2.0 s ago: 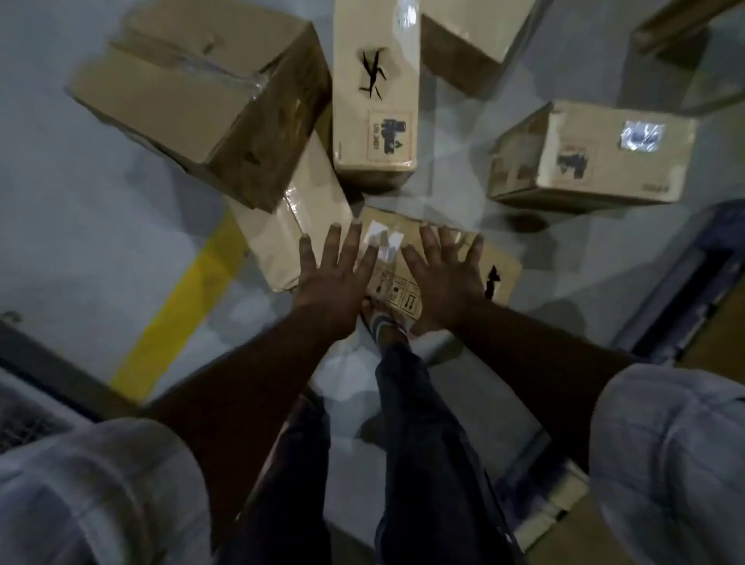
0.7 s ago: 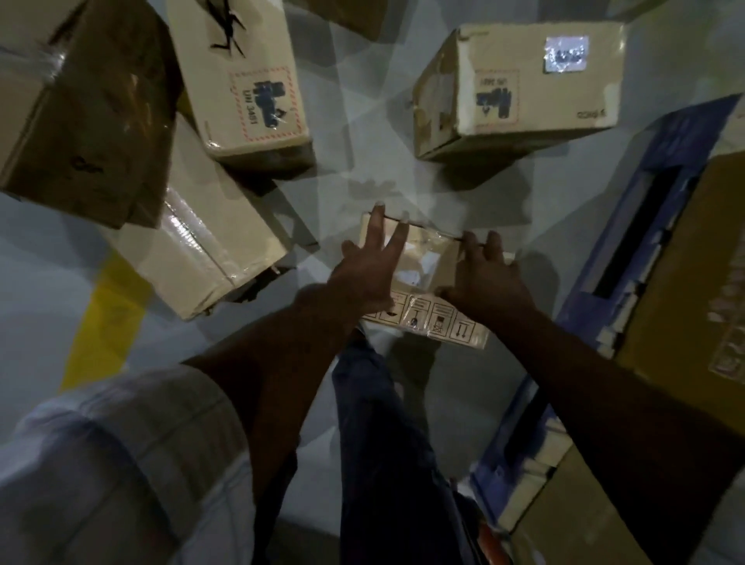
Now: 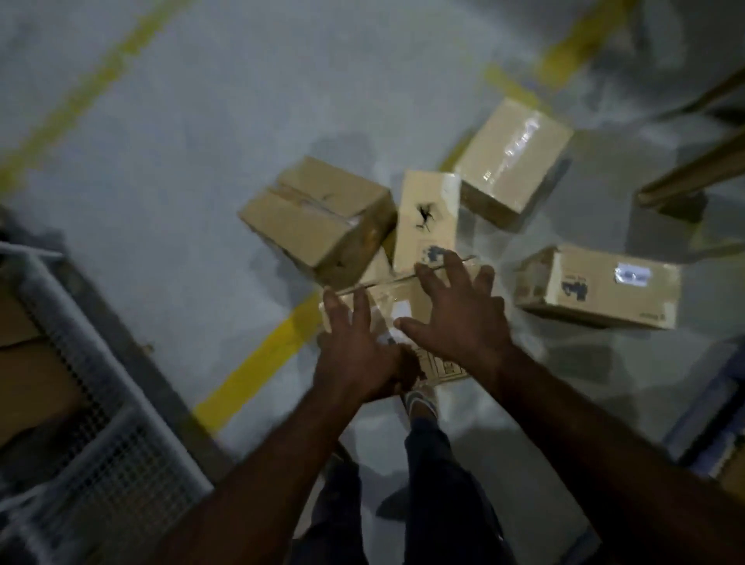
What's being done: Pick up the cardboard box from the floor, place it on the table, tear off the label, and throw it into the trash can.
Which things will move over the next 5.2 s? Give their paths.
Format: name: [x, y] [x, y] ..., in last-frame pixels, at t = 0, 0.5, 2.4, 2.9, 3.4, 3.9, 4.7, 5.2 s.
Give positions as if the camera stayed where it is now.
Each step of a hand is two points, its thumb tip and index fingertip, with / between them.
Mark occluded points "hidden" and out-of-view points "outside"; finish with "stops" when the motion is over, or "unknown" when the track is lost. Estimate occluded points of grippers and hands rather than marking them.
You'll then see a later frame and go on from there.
cardboard box with UN 3481 mark: [405, 324] outside hidden hidden hidden hidden hidden hidden
left hand: [399, 339]/[356, 285] outside unknown
right hand: [395, 318]/[421, 259] outside unknown

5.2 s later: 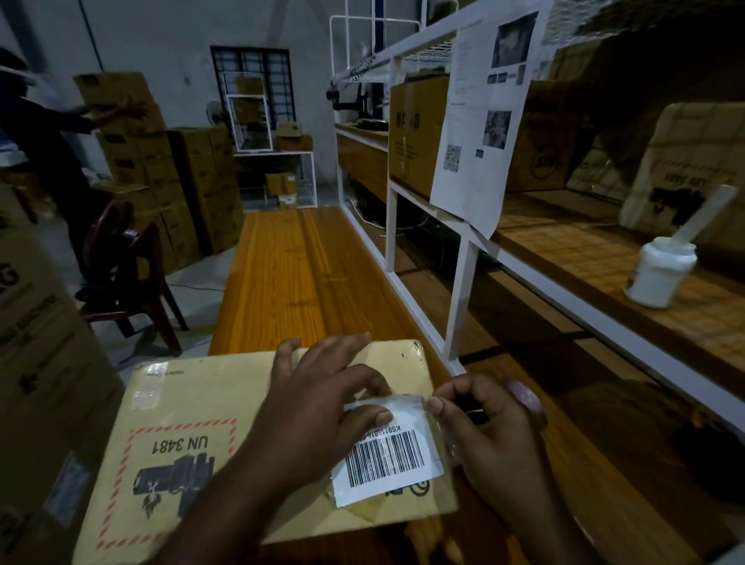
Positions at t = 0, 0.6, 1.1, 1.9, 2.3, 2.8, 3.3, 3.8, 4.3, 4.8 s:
cardboard box with UN 3481 mark: [274, 454] [271, 447] [270, 442] [267, 440] [266, 443] [267, 444] [266, 439] [264, 435] [269, 428] [268, 428]
white barcode label 50-4: [387, 451] [379, 451] [377, 443] [374, 440] [372, 434] [370, 440] [369, 432] [367, 434] [376, 418] [369, 405]
left hand: [392, 407]/[389, 389] [387, 412]/[383, 393] [385, 408]/[379, 401] [370, 415]/[371, 397] [369, 409]/[381, 381] [369, 414]/[369, 402] [338, 414]/[340, 395] [370, 417]/[388, 362] [376, 397]/[378, 385] [349, 408]/[371, 341]
right hand: [432, 397]/[437, 398] [405, 409]/[405, 409] [400, 435]/[411, 401] [397, 433]/[407, 412] [387, 464]/[401, 462] [371, 419]/[380, 391] [386, 424]/[384, 420] [388, 431]/[381, 429] [383, 420]/[391, 380] [381, 405]/[383, 406]

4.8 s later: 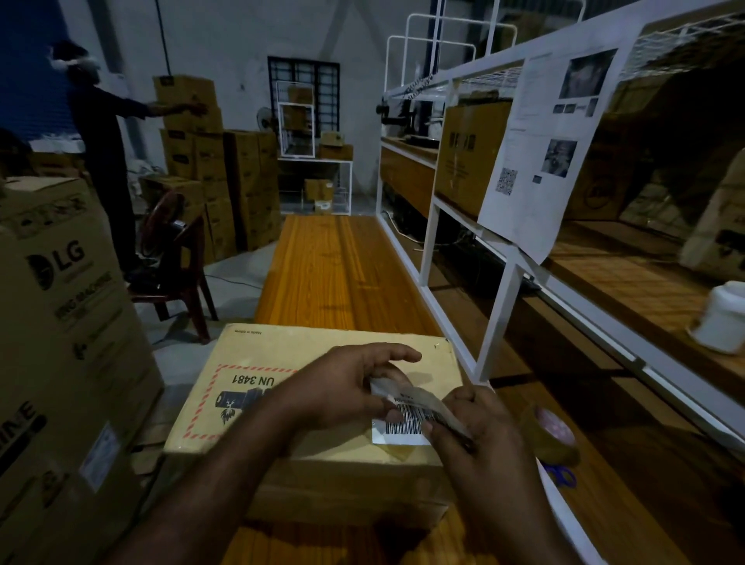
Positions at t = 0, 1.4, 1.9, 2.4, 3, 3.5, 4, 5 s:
white barcode label 50-4: [413, 414] [394, 393] [391, 392] [367, 339] [350, 277] [330, 278] [345, 286] [356, 294]
left hand: [394, 414]/[420, 352] [372, 390]/[384, 384] [362, 384]/[378, 379] [357, 354]/[365, 340] [335, 296]/[338, 289] [325, 301]/[327, 294] [332, 304]/[336, 297] [341, 310]/[344, 302]
right hand: [426, 415]/[428, 416] [404, 410]/[399, 410] [389, 414]/[398, 409] [383, 373]/[378, 366] [329, 491]/[362, 385] [339, 451]/[363, 385] [359, 448]/[371, 387] [305, 399]/[344, 383]

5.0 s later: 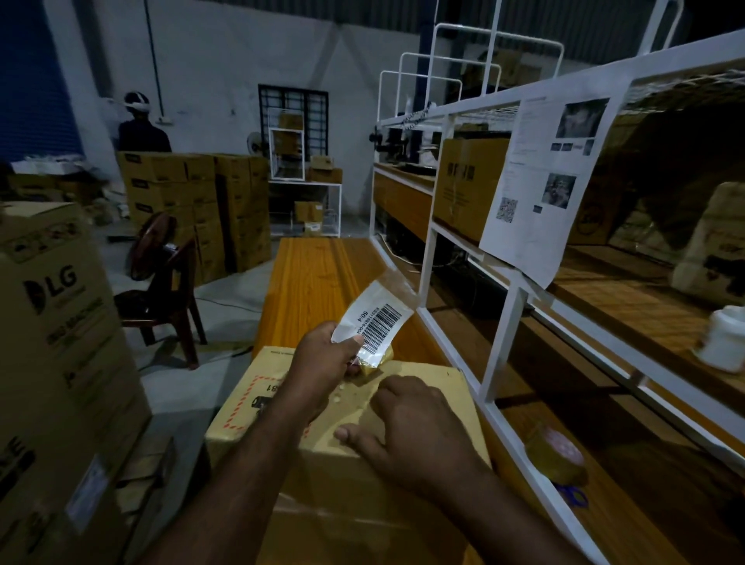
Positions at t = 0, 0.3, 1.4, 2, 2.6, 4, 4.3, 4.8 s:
cardboard box with UN 3481 mark: [347, 448] [349, 451] [349, 455] [347, 454] [343, 451] [353, 378] [356, 355] [308, 379]
white barcode label 50-4: [374, 319] [372, 320] [372, 320] [377, 324] [378, 325] [339, 301] [298, 337] outside
left hand: [359, 335]/[361, 327] [359, 333]/[360, 327] [357, 336]/[358, 327] [362, 338]/[363, 330] [363, 337]/[365, 331] [326, 322]/[326, 321] [278, 358]/[280, 354] outside
right hand: [337, 426]/[368, 408] [345, 406]/[362, 404] [384, 383]/[382, 393] [366, 453]/[407, 381] [352, 421]/[401, 372] [360, 365]/[365, 354] [365, 335]/[365, 324] [93, 554]/[107, 561]

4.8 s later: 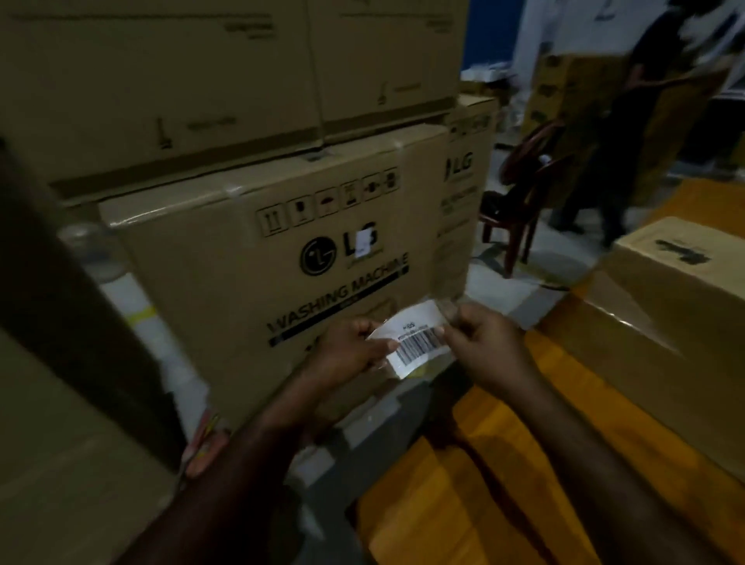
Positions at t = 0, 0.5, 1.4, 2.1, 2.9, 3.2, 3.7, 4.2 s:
white barcode label 50-4: [412, 338] [219, 425] outside outside hidden hidden hidden hidden
left hand: [396, 341]/[395, 337] [163, 440]/[163, 444] outside outside unknown
right hand: [436, 325]/[440, 334] [241, 411]/[253, 415] [188, 555]/[189, 561] outside unknown

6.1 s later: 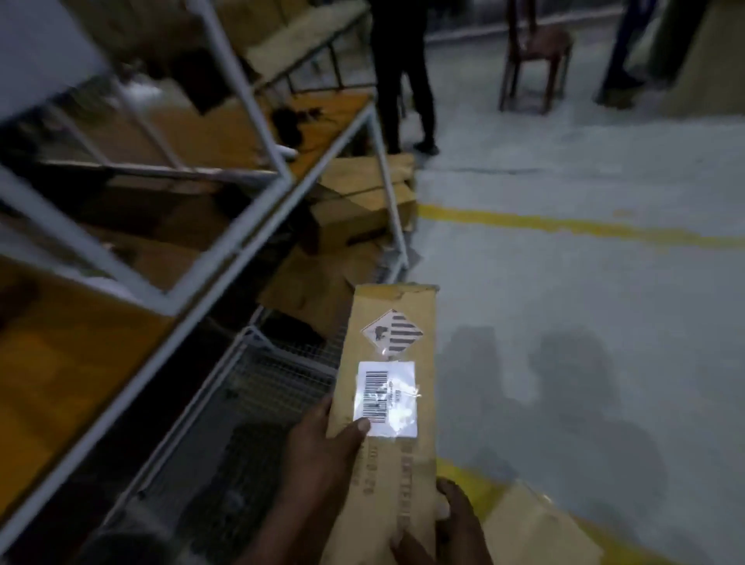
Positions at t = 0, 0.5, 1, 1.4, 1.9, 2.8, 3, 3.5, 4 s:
worn cardboard box printed BATTERIES: [388, 431] [51, 472] outside outside outside outside outside outside outside
white barcode label 50-9: [387, 400] outside outside outside outside outside outside outside outside
left hand: [367, 428]/[363, 400] outside outside outside outside outside outside outside outside

